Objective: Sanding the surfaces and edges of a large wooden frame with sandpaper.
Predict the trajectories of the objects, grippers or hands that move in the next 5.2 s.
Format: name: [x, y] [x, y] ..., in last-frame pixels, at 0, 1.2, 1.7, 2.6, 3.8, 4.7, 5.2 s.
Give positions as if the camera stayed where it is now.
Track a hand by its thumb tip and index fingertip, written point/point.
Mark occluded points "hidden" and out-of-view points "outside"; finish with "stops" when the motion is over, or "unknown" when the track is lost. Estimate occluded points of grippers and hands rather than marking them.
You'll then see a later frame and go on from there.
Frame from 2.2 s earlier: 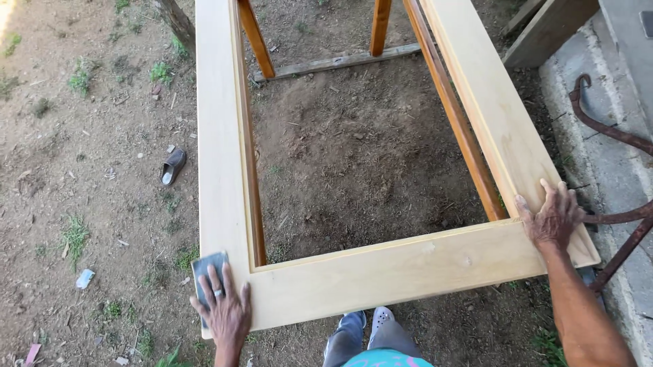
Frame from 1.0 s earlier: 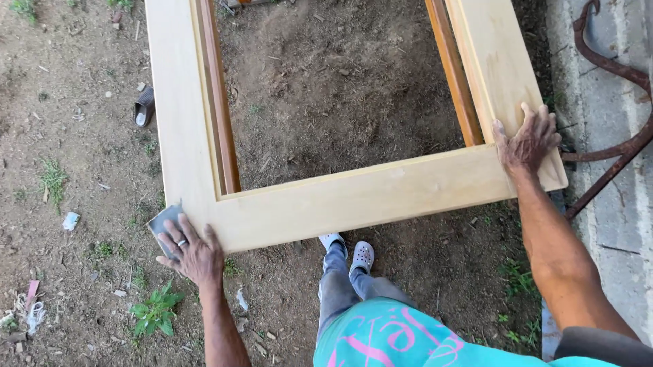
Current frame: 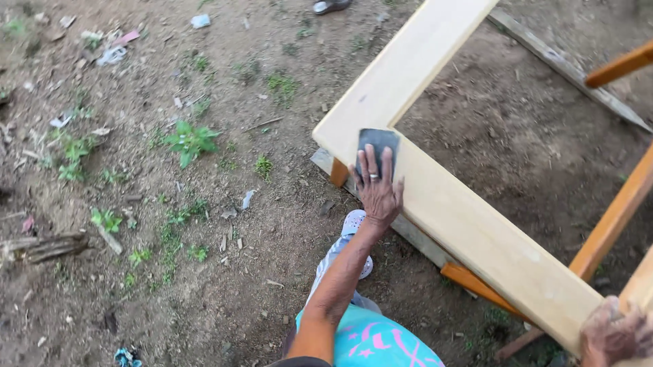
folded gray sandpaper: [377, 154] [428, 180] [393, 193] [577, 308] [581, 310] [563, 315] [591, 338]
left hand: [406, 177]/[391, 150] [422, 183]/[433, 154] [345, 112]/[328, 113] [344, 108]/[325, 110] [346, 112]/[327, 114] [346, 106]/[328, 111] [347, 106]/[329, 108]
right hand: [607, 306]/[626, 307] [616, 300]/[646, 307] [398, 163]/[431, 144] [602, 288]/[636, 302] [576, 277]/[627, 296] [547, 295]/[584, 280] [605, 309]/[648, 333]

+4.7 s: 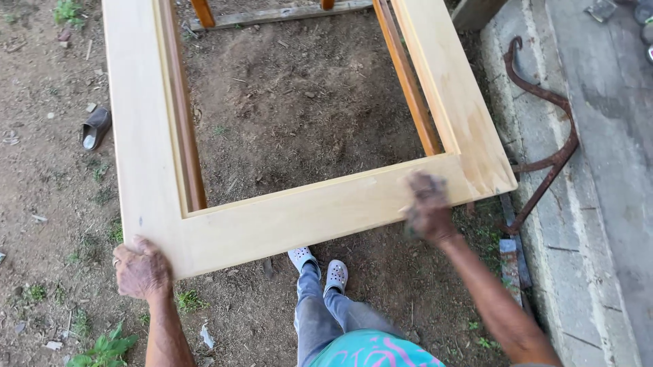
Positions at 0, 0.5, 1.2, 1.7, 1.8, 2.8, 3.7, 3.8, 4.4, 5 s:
folded gray sandpaper: [423, 209] [457, 194] [483, 178] [294, 229] [313, 220] [296, 210] [467, 184] [409, 193] [402, 204] [429, 187]
left hand: [133, 237]/[127, 252] [134, 236]/[125, 250] [142, 235]/[131, 246] [141, 234]/[129, 246] [141, 232]/[128, 244] [145, 232]/[136, 244] [145, 233]/[137, 245] [145, 232]/[138, 244] [152, 221]/[144, 232] [141, 222]/[160, 232]
right hand: [406, 204]/[409, 175] [444, 170]/[476, 157] [466, 156]/[502, 149] [267, 264]/[263, 211] [289, 249]/[288, 200] [267, 233]/[272, 187] [446, 168]/[473, 147] [383, 182]/[403, 152] [380, 208]/[387, 170] [405, 178]/[429, 146]

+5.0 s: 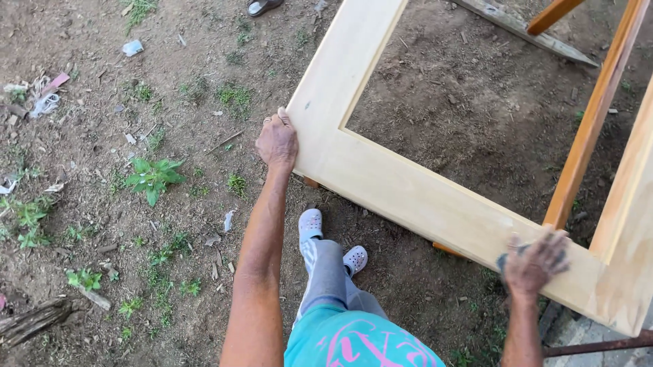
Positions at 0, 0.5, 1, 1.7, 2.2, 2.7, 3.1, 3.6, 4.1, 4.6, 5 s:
folded gray sandpaper: [529, 261] [374, 187] [331, 146] [306, 131] [272, 134] [259, 199] [270, 192] [263, 179] [266, 189] [266, 182] [321, 217]
left hand: [282, 109]/[282, 126] [290, 115]/[291, 129] [286, 116]/[294, 128] [241, 225]/[240, 226] [232, 362]/[225, 363] [213, 340]/[212, 347] [207, 332]/[208, 336] [206, 335]/[207, 340] [206, 332]/[206, 337] [200, 327]/[202, 330] [199, 321]/[200, 325]
right hand: [513, 236]/[557, 227] [341, 187]/[366, 151] [301, 145]/[322, 110] [283, 131]/[299, 92] [248, 144]/[240, 116] [234, 210]/[252, 191] [257, 199]/[269, 193] [259, 198]/[254, 177] [263, 204]/[237, 186] [258, 201]/[243, 175] [316, 239]/[297, 218]

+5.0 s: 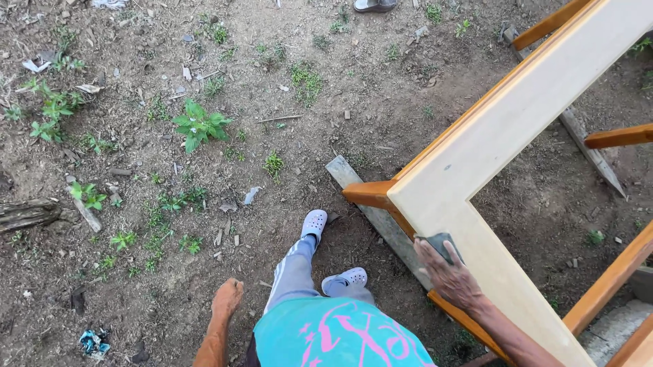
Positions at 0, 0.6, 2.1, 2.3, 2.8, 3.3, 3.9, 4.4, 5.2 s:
folded gray sandpaper: [439, 252] [392, 186] [453, 279] [498, 332] outside [502, 349] [408, 221] [453, 287] [461, 220]
left hand: [242, 280]/[238, 283] [302, 231]/[298, 233] [312, 262]/[307, 261] [307, 281]/[301, 282] [289, 302]/[284, 303] [314, 292]/[307, 291] [293, 285]/[289, 285] [301, 255]/[297, 255] [414, 167]/[408, 168]
right hand: [421, 268]/[415, 242] [386, 195]/[378, 172] [442, 289]/[463, 260] [483, 340]/[513, 316] outside [488, 356]/[524, 334] [399, 235]/[423, 204] [440, 299]/[465, 270] [445, 232]/[465, 208]

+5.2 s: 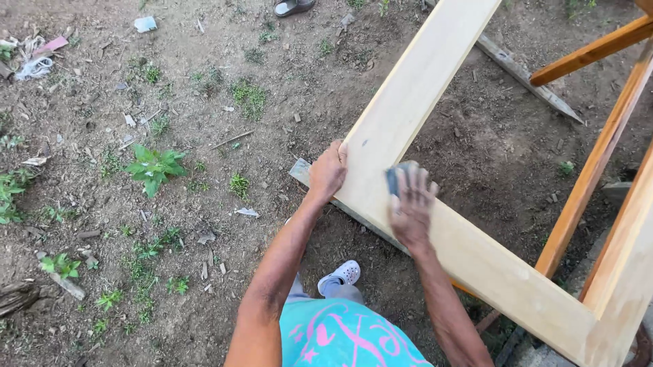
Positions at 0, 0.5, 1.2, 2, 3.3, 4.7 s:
folded gray sandpaper: [404, 182] [425, 186] [455, 205] [575, 318] [442, 95] [390, 132]
left hand: [344, 144]/[343, 147] [344, 139]/[344, 155] [353, 137]/[353, 156] [353, 137]/[347, 156] [357, 136]/[356, 154] [346, 129]/[351, 131]
right hand: [394, 198]/[403, 170] [408, 199]/[427, 173] [430, 211]/[464, 195] [555, 299]/[590, 311] [421, 98]/[450, 80] [374, 150]/[391, 117]

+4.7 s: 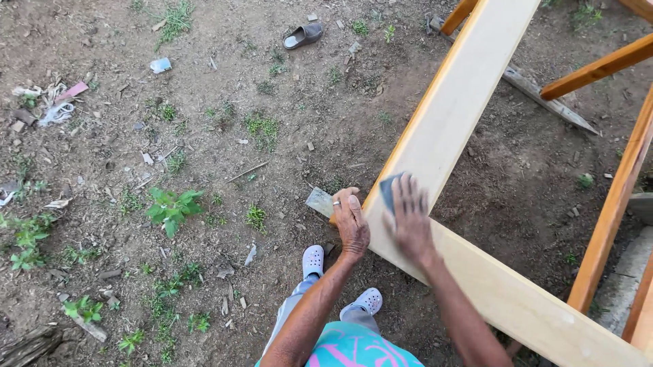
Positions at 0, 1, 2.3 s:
folded gray sandpaper: [398, 195] [395, 177] [369, 230]
left hand: [352, 196]/[357, 193] [340, 198]/[350, 195] [265, 290]/[266, 292]
right hand: [382, 213]/[399, 180] [387, 196]/[388, 166] [367, 248]/[361, 224]

